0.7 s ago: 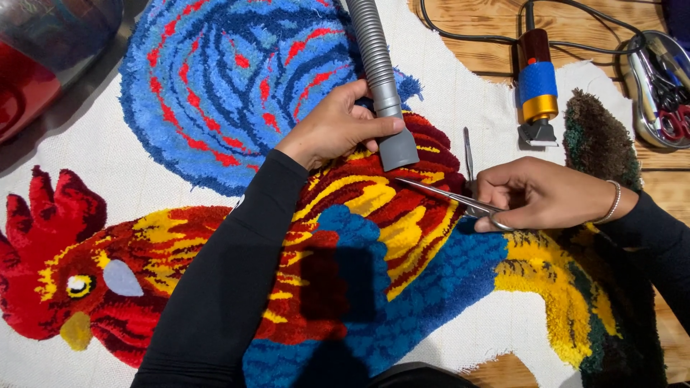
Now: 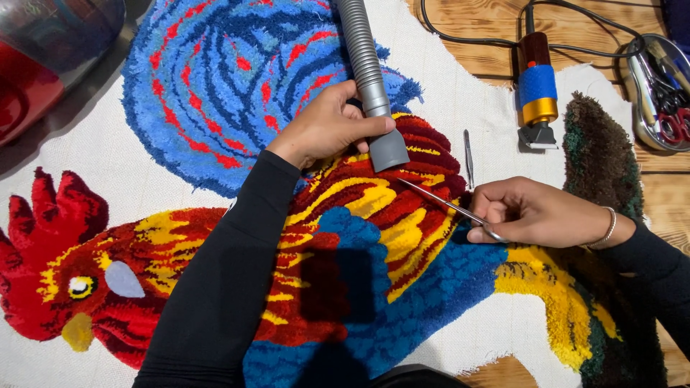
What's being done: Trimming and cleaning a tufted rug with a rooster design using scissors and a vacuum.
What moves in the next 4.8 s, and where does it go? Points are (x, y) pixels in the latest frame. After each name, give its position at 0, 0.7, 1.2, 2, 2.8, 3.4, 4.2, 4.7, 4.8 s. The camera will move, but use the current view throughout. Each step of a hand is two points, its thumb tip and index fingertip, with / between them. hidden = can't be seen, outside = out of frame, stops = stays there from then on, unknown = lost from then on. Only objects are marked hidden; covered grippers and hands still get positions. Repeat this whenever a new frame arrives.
right hand: (473, 238)/(496, 233) (479, 229)/(476, 201) (478, 232)/(479, 202) (472, 228)/(470, 202) (473, 226)/(472, 201) (470, 224)/(470, 202) stops

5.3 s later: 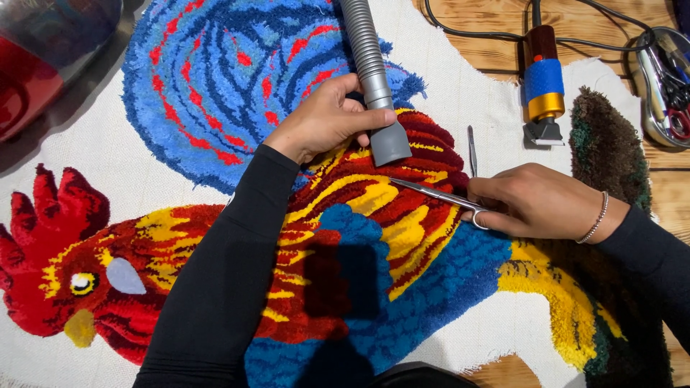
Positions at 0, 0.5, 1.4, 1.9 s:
right hand: (472, 226)/(470, 200) (470, 226)/(466, 200) (462, 232)/(476, 214) (461, 234)/(486, 218)

